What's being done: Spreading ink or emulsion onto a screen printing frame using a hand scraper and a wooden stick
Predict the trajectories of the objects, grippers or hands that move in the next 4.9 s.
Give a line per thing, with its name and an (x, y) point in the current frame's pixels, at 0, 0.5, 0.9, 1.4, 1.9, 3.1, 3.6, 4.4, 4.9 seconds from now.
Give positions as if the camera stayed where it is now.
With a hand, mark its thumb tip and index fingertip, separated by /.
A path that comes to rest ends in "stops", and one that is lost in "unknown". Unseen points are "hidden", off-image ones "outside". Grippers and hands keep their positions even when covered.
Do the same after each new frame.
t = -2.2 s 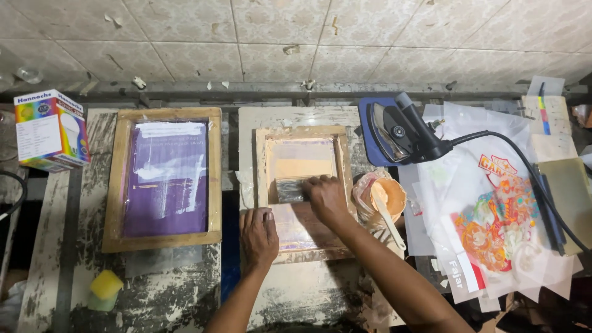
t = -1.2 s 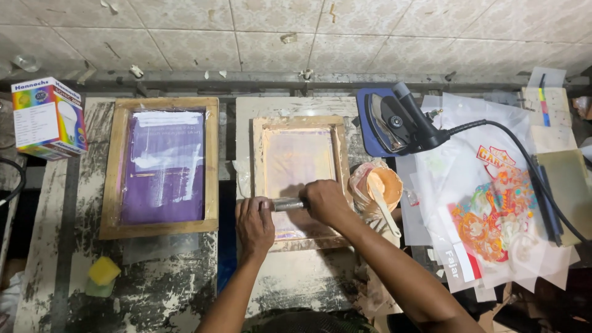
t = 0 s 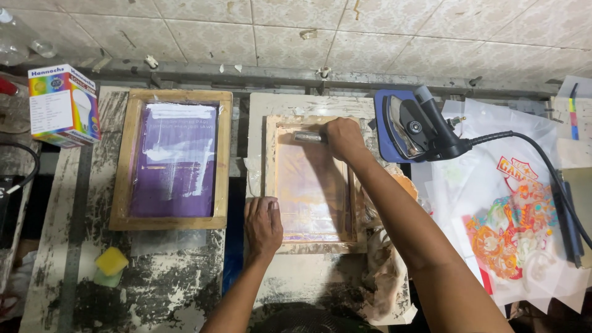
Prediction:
metal-handled squeegee: (319, 138) (319, 183) (318, 206) (340, 174) (339, 174) (303, 182) (305, 182) (316, 189) (313, 197)
flat wooden stick: (395, 213) (395, 213) (395, 213) (395, 213) (395, 213) (396, 219) (393, 203) (404, 183) (399, 177)
left hand: (272, 203)/(278, 203) (273, 203)/(277, 203) (274, 204)/(276, 206) (270, 205)/(276, 206) (271, 211)/(272, 204) (284, 171)/(286, 169) (284, 163)/(277, 160) (294, 160)/(303, 163) (288, 167)/(298, 168)
right hand: (333, 137)/(331, 136) (332, 195)/(334, 188) (329, 215)/(332, 211) (338, 187)/(339, 181) (348, 173)/(347, 174) (397, 234)/(409, 220) (394, 227)/(400, 216) (440, 224)/(433, 211) (434, 205)/(428, 196)

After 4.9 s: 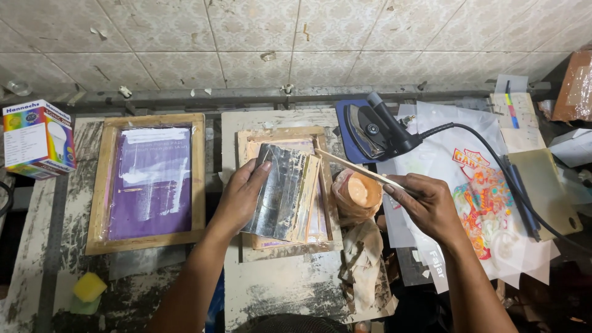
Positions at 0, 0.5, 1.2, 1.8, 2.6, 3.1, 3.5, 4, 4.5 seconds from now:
metal-handled squeegee: (282, 194) (282, 193) (281, 194) (276, 189) (256, 164) (238, 177) (236, 179) (236, 178) (254, 189)
flat wooden stick: (360, 170) (358, 171) (352, 176) (345, 197) (337, 228) (301, 190) (294, 186) (287, 203) (350, 174)
left hand: (256, 169)/(266, 169) (256, 167)/(266, 168) (257, 167)/(267, 167) (251, 161)/(261, 161) (237, 136)/(229, 134) (209, 161)/(213, 159) (209, 164)/(213, 161) (208, 162)/(213, 160) (232, 168)/(234, 163)
right hand: (386, 185)/(380, 179) (384, 184)/(378, 179) (381, 193)/(373, 186) (379, 212)/(368, 205) (369, 237)/(361, 237) (316, 219)/(314, 198) (302, 220)/(297, 203) (309, 235)/(301, 223) (379, 203)/(371, 196)

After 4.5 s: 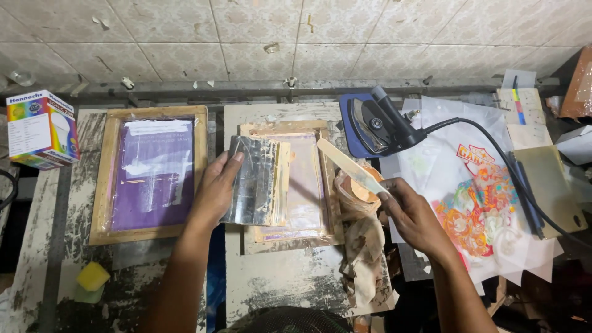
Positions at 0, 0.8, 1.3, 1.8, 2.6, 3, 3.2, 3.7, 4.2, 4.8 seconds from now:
metal-handled squeegee: (256, 181) (267, 188) (266, 189) (265, 185) (251, 178) (232, 182) (231, 183) (231, 181) (250, 181) (255, 178)
flat wooden stick: (352, 168) (340, 166) (339, 175) (333, 190) (350, 188) (291, 186) (285, 182) (293, 208) (320, 227) (320, 230)
left hand: (234, 159)/(236, 155) (241, 162)/(250, 161) (244, 159)/(252, 160) (239, 155)/(248, 155) (232, 151)/(227, 149) (207, 162)/(214, 160) (203, 161)/(210, 159) (206, 160)/(211, 157) (235, 152)/(223, 149) (242, 150)/(250, 143)
right hand: (382, 197)/(373, 190) (378, 188)/(368, 173) (380, 197)/(368, 183) (377, 209)/(363, 198) (380, 210)/(372, 194) (311, 206)/(304, 188) (302, 202)/(294, 183) (321, 227)/(309, 215) (363, 239)/(348, 230) (362, 240)/(349, 230)

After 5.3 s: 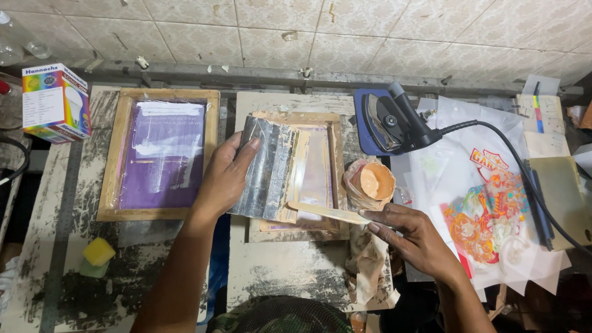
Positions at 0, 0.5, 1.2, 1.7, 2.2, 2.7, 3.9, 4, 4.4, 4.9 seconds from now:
metal-handled squeegee: (266, 169) (276, 181) (272, 194) (267, 197) (250, 201) (248, 202) (260, 199) (264, 205) (289, 192) (344, 151)
flat wooden stick: (332, 214) (339, 202) (345, 193) (341, 186) (331, 177) (331, 166) (386, 198) (383, 197) (373, 199) (373, 199)
left hand: (256, 139)/(268, 132) (262, 151)/(269, 136) (257, 168)/(265, 152) (252, 175)/(254, 162) (233, 176)/(236, 167) (234, 176)/(241, 164) (236, 181)/(228, 179) (240, 188)/(227, 187) (268, 194)/(274, 190) (311, 223)/(312, 223)
right hand: (374, 227)/(361, 218) (380, 216)/(366, 205) (386, 205)/(372, 195) (374, 194)/(361, 187) (350, 196)/(353, 183) (338, 197)/(336, 179) (398, 226)/(393, 222) (395, 222)/(390, 213) (330, 234)/(337, 208) (348, 163)/(347, 162)

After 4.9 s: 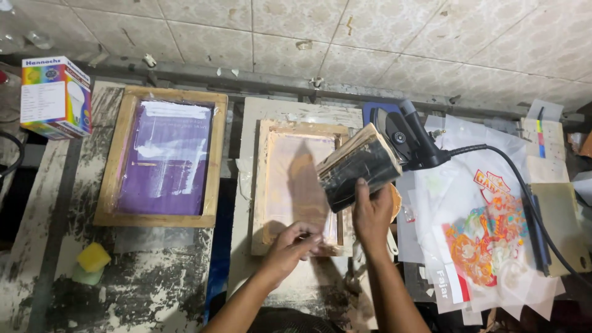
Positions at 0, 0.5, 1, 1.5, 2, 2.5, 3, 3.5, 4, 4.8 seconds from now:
metal-handled squeegee: (359, 167) (323, 148) (303, 170) (308, 169) (308, 152) (303, 161) (304, 173) (304, 158) (310, 169) (305, 188)
left hand: (319, 238)/(320, 237) (278, 211)/(273, 204) stops
right hand: (363, 180)/(360, 178) (322, 154)/(325, 154) (299, 182)/(298, 177) (305, 180)/(301, 174) (305, 156)/(305, 159) (306, 168)/(304, 167) (300, 180)/(297, 173) (307, 168)/(305, 164) (306, 175)/(305, 174) (299, 198)/(301, 195)

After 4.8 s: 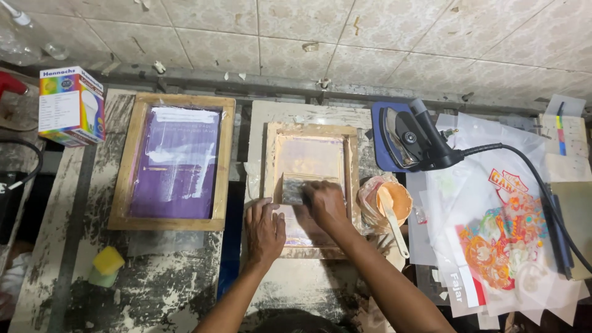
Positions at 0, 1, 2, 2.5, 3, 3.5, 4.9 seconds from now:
metal-handled squeegee: (310, 191) (310, 183) (310, 170) (313, 172) (310, 179) (318, 147) (307, 194)
left hand: (281, 215)/(278, 210) (273, 193)/(273, 190) stops
right hand: (304, 201)/(306, 198) (310, 191)/(311, 189) (310, 179)/(310, 179) (303, 180)/(308, 181) (318, 194)/(313, 180) (328, 166)/(329, 153) (302, 201)/(305, 205)

